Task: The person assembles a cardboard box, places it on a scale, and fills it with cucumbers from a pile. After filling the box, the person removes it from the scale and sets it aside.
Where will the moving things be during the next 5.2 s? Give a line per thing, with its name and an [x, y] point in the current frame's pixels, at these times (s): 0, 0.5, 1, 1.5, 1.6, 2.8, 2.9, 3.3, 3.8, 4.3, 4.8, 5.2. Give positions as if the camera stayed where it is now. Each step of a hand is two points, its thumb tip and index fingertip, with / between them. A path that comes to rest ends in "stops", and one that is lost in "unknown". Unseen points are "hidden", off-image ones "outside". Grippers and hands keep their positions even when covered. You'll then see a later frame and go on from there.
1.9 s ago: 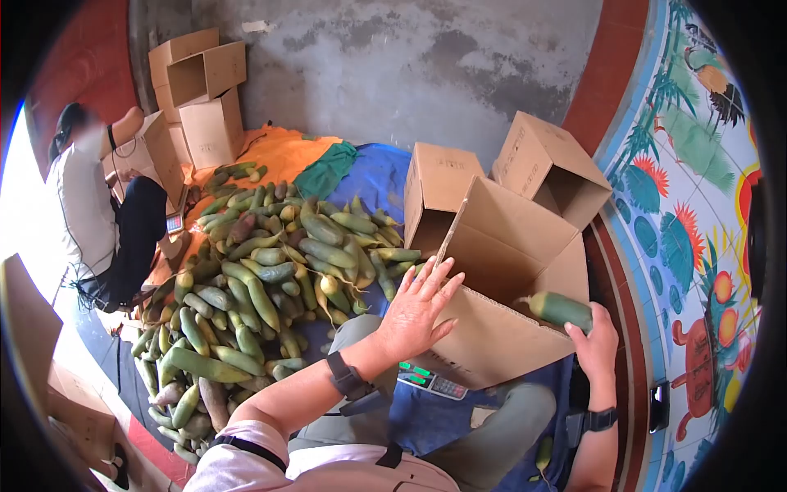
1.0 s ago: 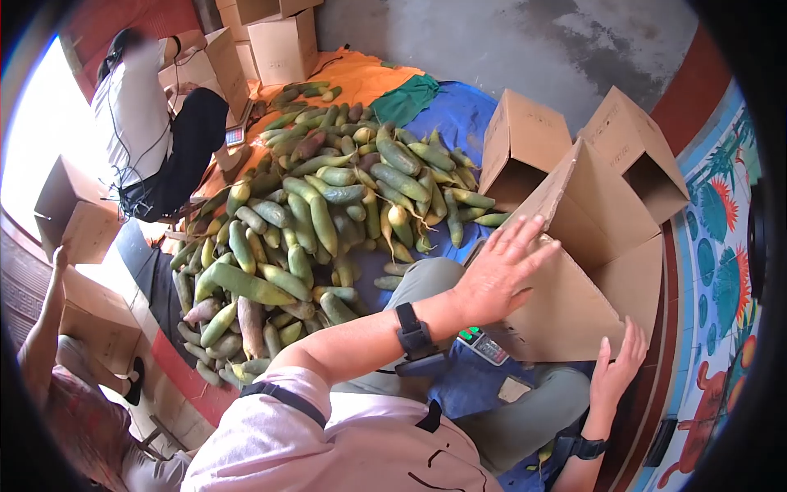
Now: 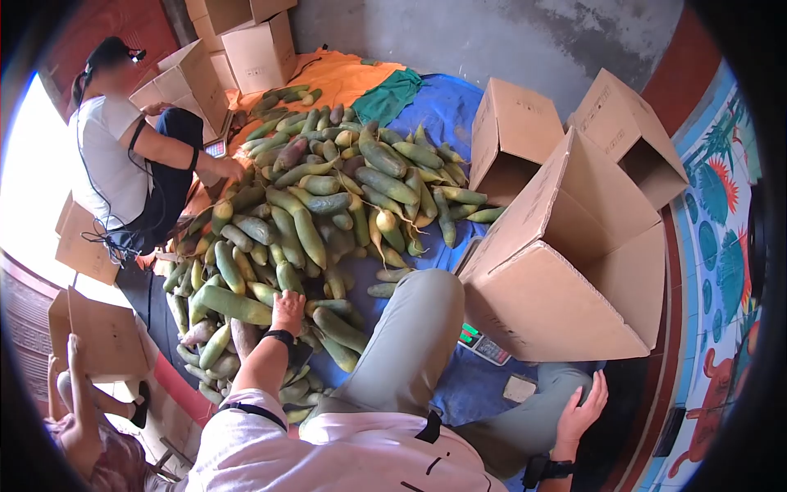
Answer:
long green cucumber: [267, 295] [292, 290] outside [626, 338] [647, 314] hidden hidden hidden hidden hidden hidden hidden
left hand: [297, 311]/[301, 300] [306, 283]/[288, 275] [435, 298]/[441, 279] [485, 328]/[489, 316] [458, 316]/[459, 308] [448, 313]/[448, 308] [448, 314]/[447, 309] [454, 314]/[451, 310] [462, 326]/[463, 321] [458, 305]/[452, 296] [427, 291]/[430, 294] [380, 258]/[382, 258]
right hand: [584, 391]/[598, 373] [586, 389]/[599, 374] [555, 406]/[579, 374] [621, 384]/[653, 354] [645, 351]/[671, 328] [624, 358]/[649, 341] [624, 369]/[650, 357] [597, 382]/[622, 368] [601, 397]/[622, 389] [598, 412]/[618, 407] [599, 409]/[618, 400] [600, 404]/[619, 394]

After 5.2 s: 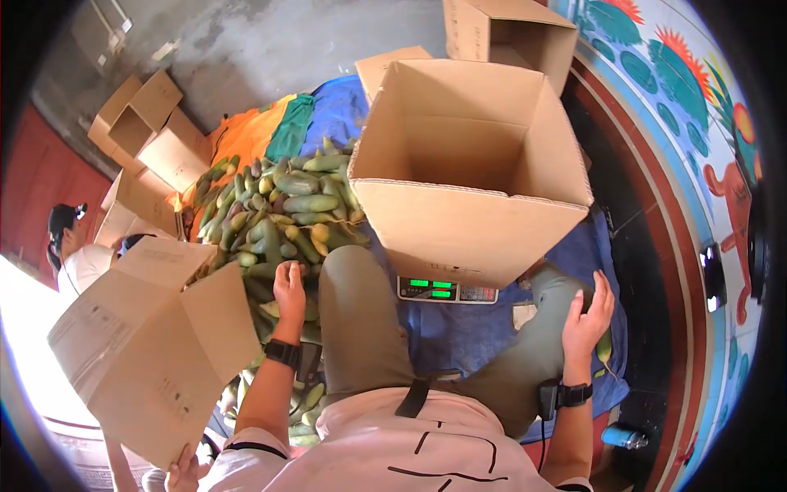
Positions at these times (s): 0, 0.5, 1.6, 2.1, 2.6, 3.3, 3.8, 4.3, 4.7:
thick dark cucumber with yellow end: hidden hidden [379, 332] [379, 332] [370, 329] [284, 286] [248, 245] [347, 295] [347, 295]
yellow-green cucumber with stem: hidden hidden [383, 310] [383, 310] [383, 310] [383, 310] [383, 310] [382, 320] [382, 327]
left hand: [292, 264]/[298, 264] [309, 296]/[304, 296] [366, 330]/[365, 312] [361, 325]/[364, 315] [350, 315]/[350, 317] [274, 277]/[277, 280] [264, 275]/[257, 264] [383, 310]/[388, 303] [384, 308]/[389, 302]
right hand: [583, 294]/[598, 272] [581, 288]/[593, 265] [596, 302]/[604, 285] [587, 295]/[596, 276] [573, 281]/[580, 265] [571, 286]/[575, 271] [577, 290]/[581, 275] [581, 296]/[586, 282] [575, 288]/[580, 275]

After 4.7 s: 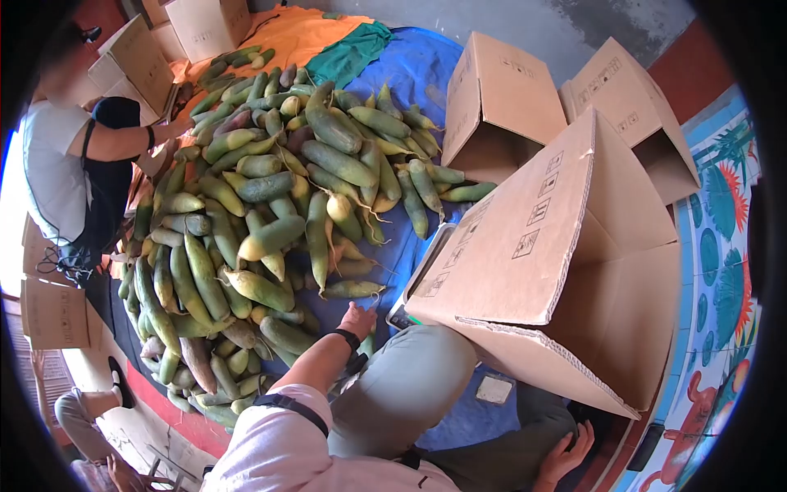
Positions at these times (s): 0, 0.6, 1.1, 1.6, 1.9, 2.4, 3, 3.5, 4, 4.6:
thick dark cucumber with yellow end: [272, 237] [272, 237] [272, 237] [272, 237] [272, 237] [272, 237] [272, 237] [272, 237] [351, 310] [343, 314]
yellow-green cucumber with stem: [355, 346] [349, 353] [334, 328] [333, 311] [436, 441] [536, 468] [641, 371] hidden hidden hidden
left hand: [366, 324]/[372, 318] [339, 329]/[337, 326] [334, 320]/[325, 318] [298, 313]/[295, 340] [360, 411]/[339, 434] [465, 458]/[455, 473] [309, 326]/[309, 328] [322, 324]/[318, 311] [330, 316]/[327, 295] [337, 331]/[326, 331]
right hand: [573, 435]/[582, 426] [572, 435]/[580, 426] [571, 435]/[579, 426] [572, 437]/[581, 428] [551, 480]/[582, 462] [562, 491]/[577, 470] [641, 377]/[654, 355] [649, 366]/[645, 361] stops

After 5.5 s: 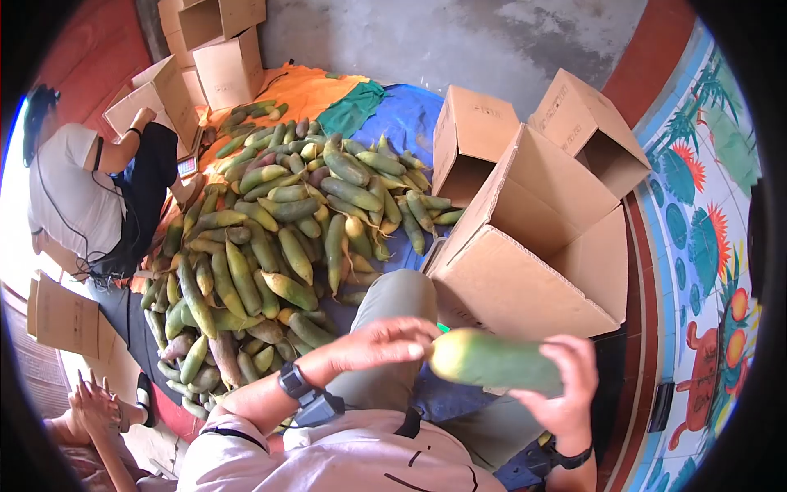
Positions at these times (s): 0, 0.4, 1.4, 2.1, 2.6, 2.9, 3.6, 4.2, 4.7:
thick dark cucumber with yellow end: [496, 362] [615, 282] hidden hidden hidden hidden hidden hidden hidden
large long green cucumber: hidden [326, 342] [321, 343] [325, 258] [462, 361] [563, 317] [585, 275] [574, 276] hidden
plump cucumber with pale end: [290, 292] [290, 292] [290, 292] [290, 292] [290, 292] [290, 292] [290, 292] [292, 291] [304, 308]
left hand: [419, 351]/[435, 334] [316, 324]/[312, 325] [312, 333]/[290, 314] [270, 256]/[264, 237] [376, 314]/[393, 298] [386, 296]/[401, 286] [283, 316]/[275, 303] [275, 292]/[276, 272] [304, 320]/[289, 319]
right hand: [516, 389]/[551, 347] [628, 296]/[648, 274] [602, 275]/[600, 274] [583, 333]/[588, 319] [513, 410]/[541, 371] [626, 385]/[634, 350] [591, 278]/[596, 263] [569, 281]/[566, 268] [586, 258]/[583, 253]

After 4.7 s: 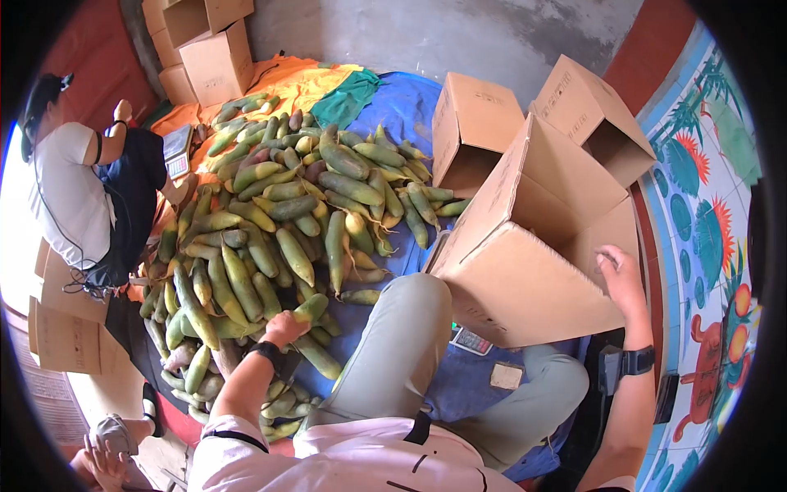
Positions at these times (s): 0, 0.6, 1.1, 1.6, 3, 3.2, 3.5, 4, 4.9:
plump cucumber with pale end: [307, 311] [386, 306] [565, 336] [608, 280] hidden hidden hidden hidden hidden
green cucumber with bright yellow end: [306, 321] [306, 321] [306, 321] [306, 321] [307, 296] [313, 282] [393, 294] [479, 355] [618, 285]
left hand: [308, 324]/[292, 323] [344, 331]/[357, 315] [416, 336]/[427, 341] [301, 345]/[304, 352] [313, 314]/[309, 298] [301, 274]/[292, 266] [354, 278]/[351, 258] [439, 340]/[444, 314] [298, 345]/[295, 348]
right hand: [600, 258]/[597, 251] [525, 383]/[554, 346] [583, 376]/[623, 340] [605, 291]/[612, 274] [604, 279]/[596, 279] [601, 281]/[600, 272] [516, 354]/[540, 308] [515, 386]/[533, 357] [644, 262]/[640, 278]

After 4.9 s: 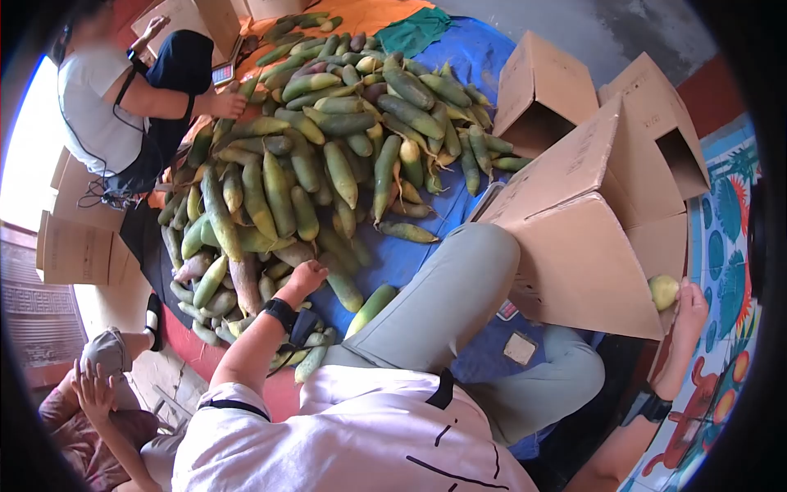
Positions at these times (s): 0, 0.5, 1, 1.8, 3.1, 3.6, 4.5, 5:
pale green cucumber: [342, 285] [342, 285] [342, 285] [342, 285] [342, 285] [342, 271] [544, 361] [673, 281]
left hand: [326, 269]/[321, 272] [340, 297]/[336, 298] [375, 294]/[375, 284] [371, 313]/[370, 294] [329, 275]/[333, 265] [344, 277]/[323, 264] [517, 313]/[510, 317] [447, 222]/[454, 229]
right hand: [689, 279]/[682, 294] [655, 274]/[656, 290] [677, 275]/[667, 291] [672, 276]/[665, 288] [668, 276]/[664, 289] [670, 278]/[666, 287] [553, 404]/[605, 374] [679, 309]/[702, 288]

